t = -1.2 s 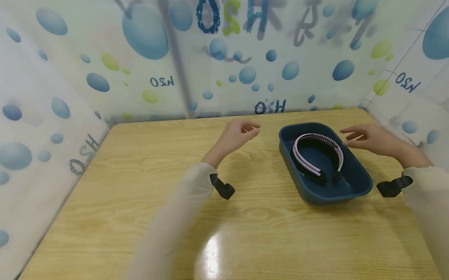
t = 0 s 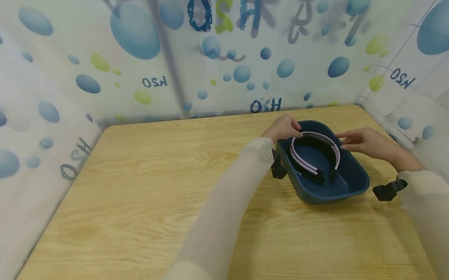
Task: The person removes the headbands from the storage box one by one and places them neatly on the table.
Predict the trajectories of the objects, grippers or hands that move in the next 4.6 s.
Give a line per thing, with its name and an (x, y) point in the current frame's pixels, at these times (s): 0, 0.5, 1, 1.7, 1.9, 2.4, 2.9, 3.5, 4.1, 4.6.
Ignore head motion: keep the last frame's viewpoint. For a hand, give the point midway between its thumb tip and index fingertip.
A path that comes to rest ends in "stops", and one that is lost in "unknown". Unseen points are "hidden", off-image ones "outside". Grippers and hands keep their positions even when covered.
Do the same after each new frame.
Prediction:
pink toothed headband: (315, 152) (315, 151) (316, 151) (315, 147) (315, 146) (308, 143) (290, 140) (259, 136) (234, 135) (214, 136)
left hand: (298, 133) (298, 136) (298, 135) (298, 131) (298, 129) (291, 124) (274, 120) (244, 116) (219, 117) (199, 120)

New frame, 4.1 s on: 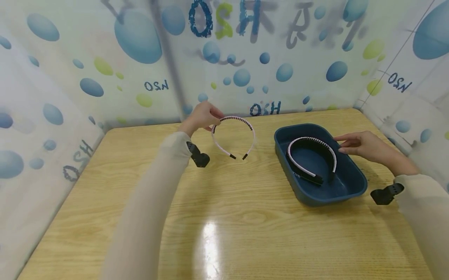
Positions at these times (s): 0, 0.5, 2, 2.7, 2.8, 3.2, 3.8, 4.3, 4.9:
pink toothed headband: (234, 138) (214, 139) (175, 145) (157, 154) (156, 156) (156, 161) stops
left hand: (219, 120) (200, 123) (160, 130) (145, 139) (144, 141) (143, 146) (145, 149) (147, 148) (162, 135)

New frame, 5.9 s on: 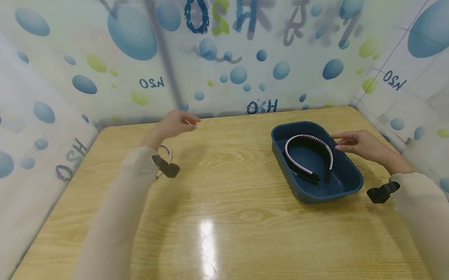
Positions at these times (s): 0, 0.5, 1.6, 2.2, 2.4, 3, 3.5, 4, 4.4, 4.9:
left hand: (194, 124) (220, 126) (267, 131) (287, 131) (291, 131) (296, 132) (301, 135) (299, 137) (296, 137) (296, 135)

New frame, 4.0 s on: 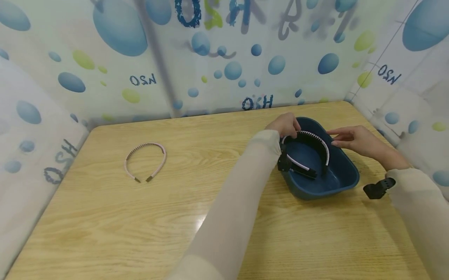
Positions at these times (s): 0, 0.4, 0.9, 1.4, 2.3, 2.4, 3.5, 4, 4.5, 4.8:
pink toothed headband: (305, 151) (305, 150) (304, 150) (305, 148) (302, 144) (301, 143) (277, 135) (259, 134) (243, 135) (234, 137)
left hand: (295, 133) (292, 133) (292, 131) (294, 129) (289, 123) (289, 122) (264, 114) (246, 114) (230, 116) (222, 118)

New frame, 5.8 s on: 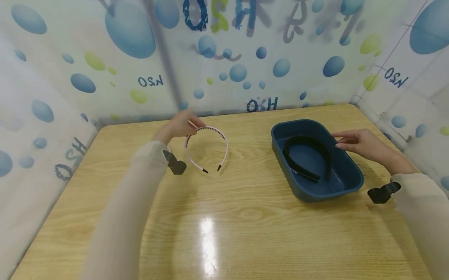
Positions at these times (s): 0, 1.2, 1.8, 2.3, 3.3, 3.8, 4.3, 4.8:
pink toothed headband: (207, 149) (192, 154) stops
left hand: (196, 129) (182, 137) (182, 140) (183, 140) (211, 129) (232, 132) (254, 139) (275, 146)

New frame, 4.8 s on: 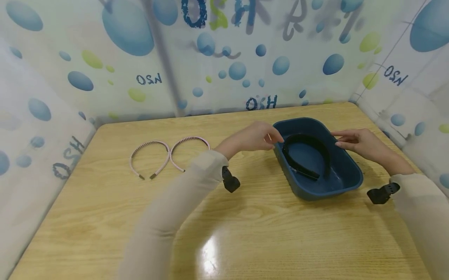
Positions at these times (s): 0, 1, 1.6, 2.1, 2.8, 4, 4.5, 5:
black headband: (306, 155) (306, 155) (306, 155) (306, 155) (307, 155) (306, 152) (305, 149) (306, 145)
left hand: (275, 145) (298, 140) (301, 134) (304, 133) (295, 133) (296, 129) (297, 128) (298, 122)

